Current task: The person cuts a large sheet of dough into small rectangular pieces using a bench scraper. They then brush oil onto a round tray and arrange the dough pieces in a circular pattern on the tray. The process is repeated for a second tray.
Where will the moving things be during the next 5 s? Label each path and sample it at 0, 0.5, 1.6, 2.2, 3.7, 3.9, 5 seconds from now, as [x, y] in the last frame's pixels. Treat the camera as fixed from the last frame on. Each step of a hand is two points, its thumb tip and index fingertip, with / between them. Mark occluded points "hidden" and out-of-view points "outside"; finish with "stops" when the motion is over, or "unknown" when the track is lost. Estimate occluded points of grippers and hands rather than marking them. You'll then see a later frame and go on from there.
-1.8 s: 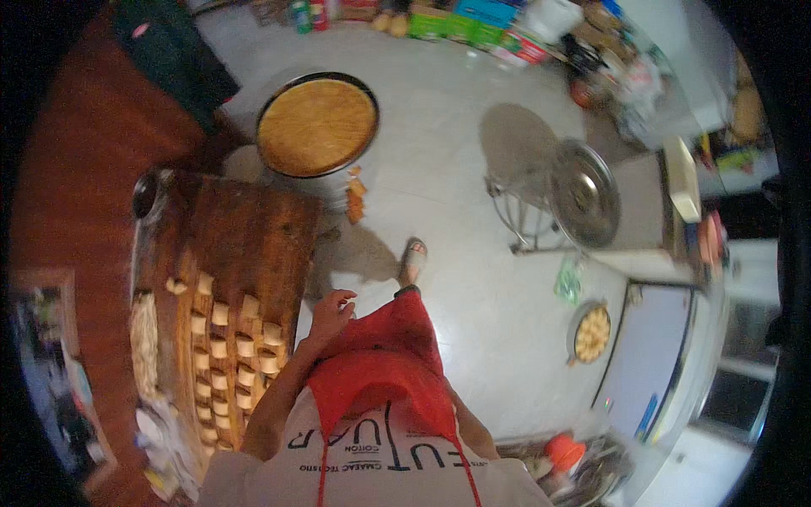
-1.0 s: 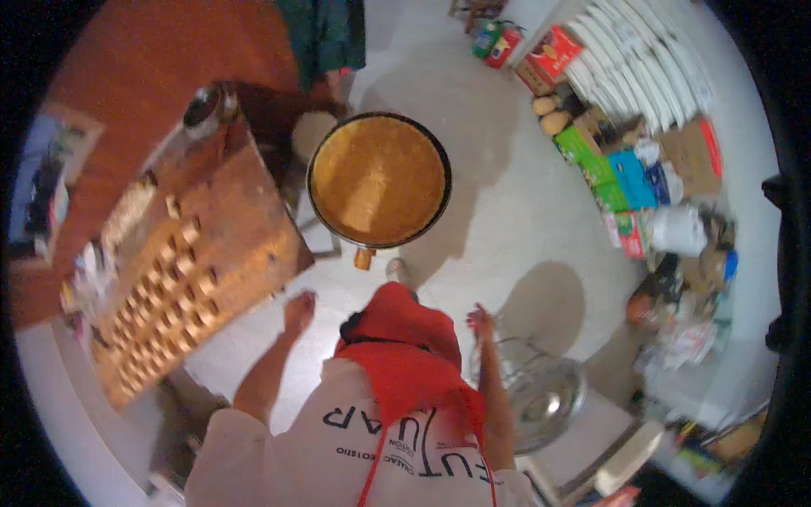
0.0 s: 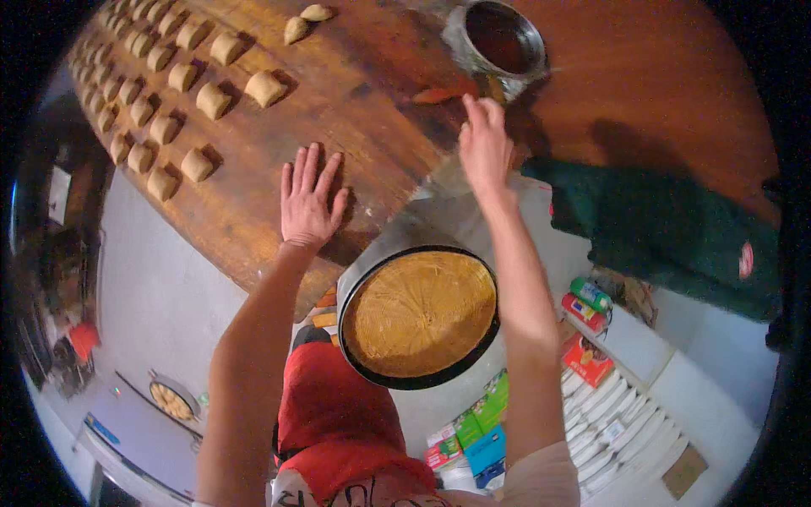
wooden-handled oil brush: [459, 93] [502, 81] [552, 44] [588, 94] [353, 308] [477, 293] [460, 356]
left hand: [343, 189]/[337, 153] [345, 194]/[336, 160] [342, 194]/[335, 157] [341, 188]/[333, 153] [351, 368]/[355, 330] stops
right hand: [466, 125]/[467, 100] [492, 85]/[494, 77] [566, 59]/[551, 56] [598, 134]/[592, 116] [351, 317]/[350, 314] [478, 293]/[475, 294] [450, 362]/[452, 359]

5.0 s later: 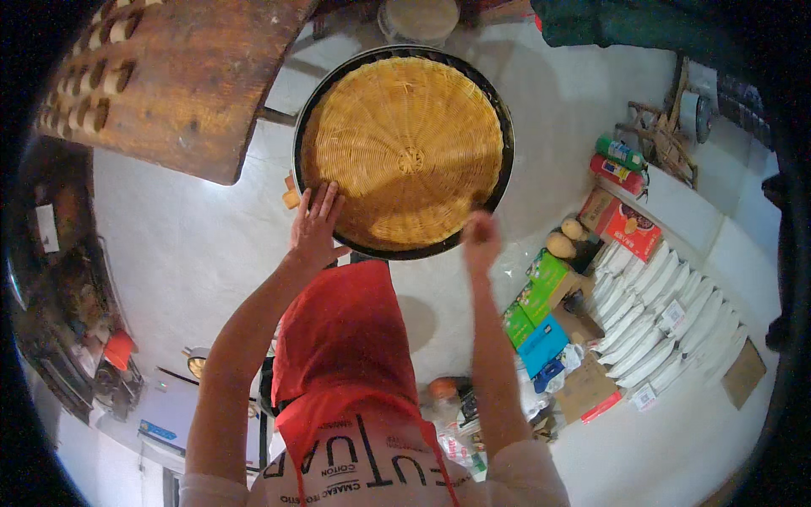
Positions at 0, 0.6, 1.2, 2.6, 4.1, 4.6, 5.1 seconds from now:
wooden-handled oil brush: [479, 208] [436, 228] [472, 173] [471, 170] outside outside outside
left hand: [351, 249]/[340, 195] [345, 242]/[336, 194] [404, 269]/[391, 243] [430, 252]/[410, 236] [390, 260]/[382, 251] [319, 214]/[288, 218] [302, 214]/[293, 217]
right hand: [468, 217]/[470, 213] [431, 233]/[429, 230] [462, 175]/[462, 171] [492, 141]/[482, 139] outside [446, 40]/[443, 25] [482, 118]/[482, 118]

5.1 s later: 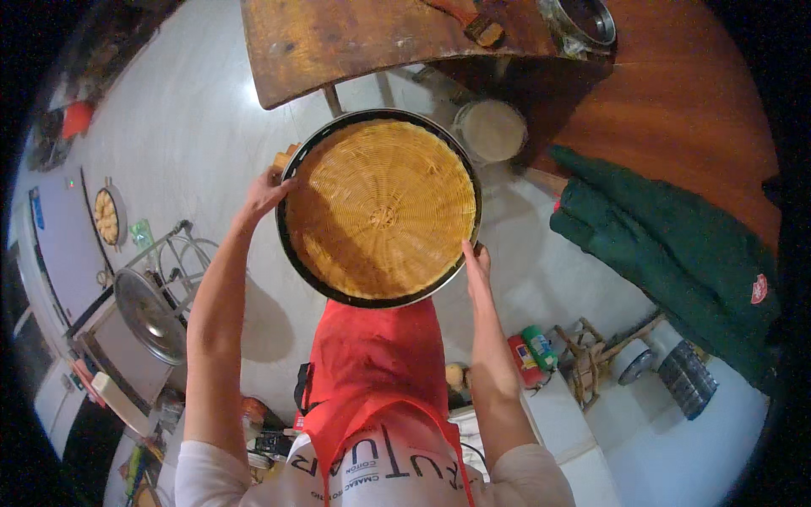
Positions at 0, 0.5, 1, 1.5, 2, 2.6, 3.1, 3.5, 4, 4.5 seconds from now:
round metal steamer tray with woven liner: [380, 209] [377, 237] [322, 229] [227, 183] [197, 101] [210, 55] [212, 40] [215, 39] [213, 38] [222, 42]
left hand: [293, 178]/[285, 174] [272, 253]/[265, 256] [206, 276]/[210, 284] [149, 251]/[148, 251] [121, 157]/[122, 164] [128, 90]/[127, 97] [135, 64]/[134, 70] [142, 58]/[139, 64] [138, 70]/[140, 67] [144, 80]/[144, 77]
right hand: [466, 239]/[466, 241] [477, 229]/[487, 225] [411, 220]/[428, 206] [281, 141]/[311, 124] [251, 29]/[279, 20] [278, 1]/outside outside outside outside outside

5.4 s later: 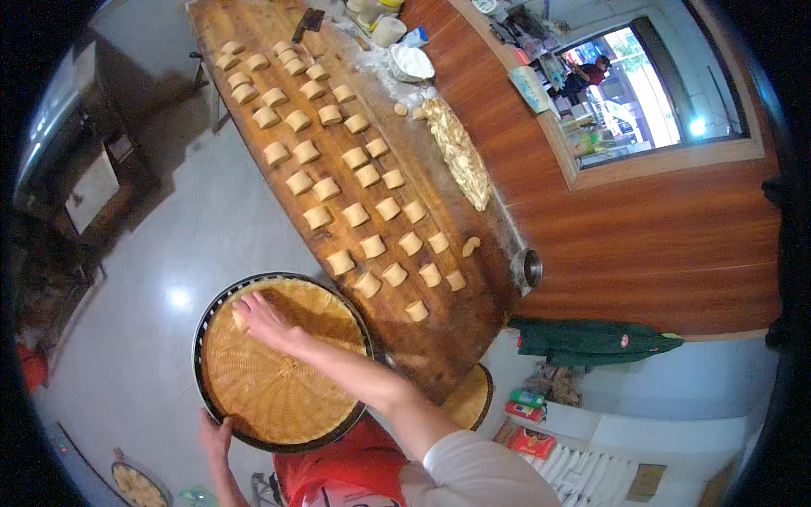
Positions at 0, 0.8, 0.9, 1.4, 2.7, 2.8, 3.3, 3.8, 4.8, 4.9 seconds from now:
small rectangular dough piece: [367, 285] [366, 281] [366, 282] [281, 311] stops
small rectangular dough piece: [340, 262] [340, 262] [340, 262] [340, 262] [338, 261] [337, 260] [315, 313] stops
small rectangular dough piece: [394, 274] [394, 274] [394, 274] [394, 274] [394, 274] [394, 274] [394, 274] [394, 274] [365, 298] [342, 324]
right hand: [251, 328]/[238, 304] [363, 280]/[374, 265] [366, 287]/[378, 274] [282, 320]/[282, 294] [339, 265]/[353, 251] [337, 266]/[351, 259] [312, 320]/[317, 301] [308, 321]/[314, 297] [351, 305]/[369, 288] [334, 329]/[345, 310]

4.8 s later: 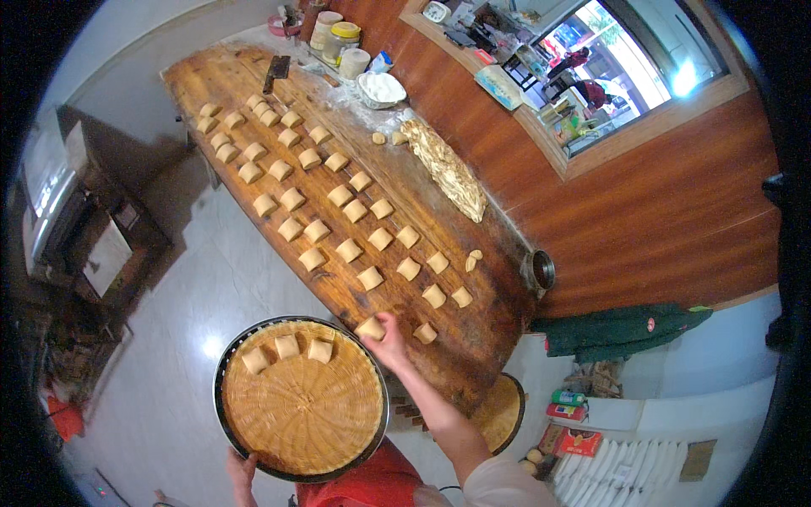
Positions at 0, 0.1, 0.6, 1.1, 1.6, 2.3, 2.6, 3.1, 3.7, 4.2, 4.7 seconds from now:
small rectangular dough piece: [370, 328] [351, 356] [345, 367] stops
small rectangular dough piece: [426, 333] [426, 333] [426, 333] [426, 333] [426, 333] [419, 339] [393, 375] [356, 408] [355, 400] [357, 396] [376, 394]
right hand: [360, 337]/[375, 318] [346, 361]/[356, 342] [340, 378]/[349, 357] [342, 370]/[352, 352] [342, 373]/[356, 353] [412, 341]/[424, 334] [391, 370]/[392, 364] [352, 418]/[354, 399] [362, 408]/[361, 386] [365, 406]/[362, 383] [374, 365]/[382, 353]

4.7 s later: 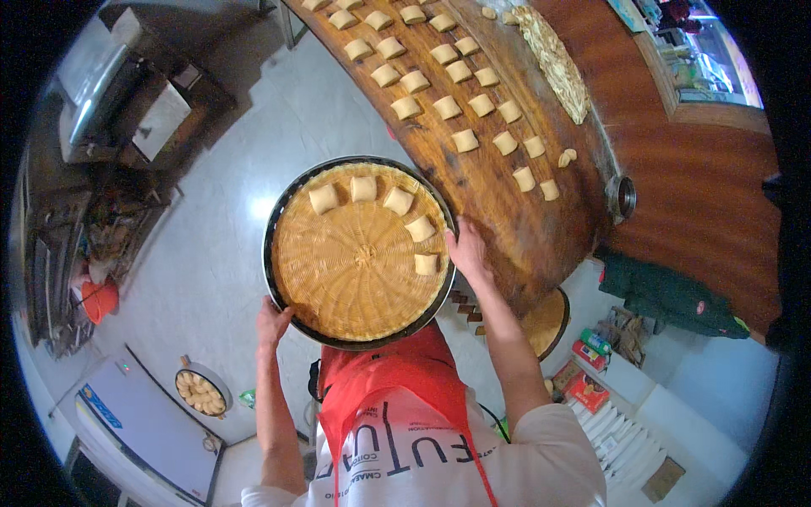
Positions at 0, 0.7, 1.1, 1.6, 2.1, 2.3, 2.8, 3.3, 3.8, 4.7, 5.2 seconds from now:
round metal steamer tray with woven liner: [360, 253] [375, 242] [385, 243] [380, 248] [393, 243] [393, 241] [394, 241] [389, 242] [390, 241] [410, 234] [408, 234]
small rectangular dough piece: [465, 141] [465, 141] [465, 141] [459, 143] [454, 151] [367, 216] [335, 208] [342, 210] stops
small rectangular dough piece: [525, 179] [525, 179] [525, 179] [525, 179] [525, 179] [525, 179] [525, 179] [525, 179] [513, 176] [350, 252] [401, 218]
left hand: [289, 308]/[275, 302] [294, 296]/[286, 287] [303, 290]/[296, 281] [299, 296]/[290, 289] [321, 294]/[307, 287] [321, 292]/[310, 279] [320, 291]/[306, 277] [312, 285]/[306, 278] [320, 293]/[315, 282] [337, 291]/[330, 275] [336, 292]/[327, 273]
right hand: [446, 235]/[457, 225] [468, 227]/[474, 229] [486, 195]/[489, 201] [458, 148]/[470, 152] [454, 161]/[465, 145] [373, 215]/[383, 199] [335, 221]/[353, 197] [450, 200]/[461, 190] [507, 179]/[520, 179] [350, 248]/[357, 230] [400, 226]/[404, 195]

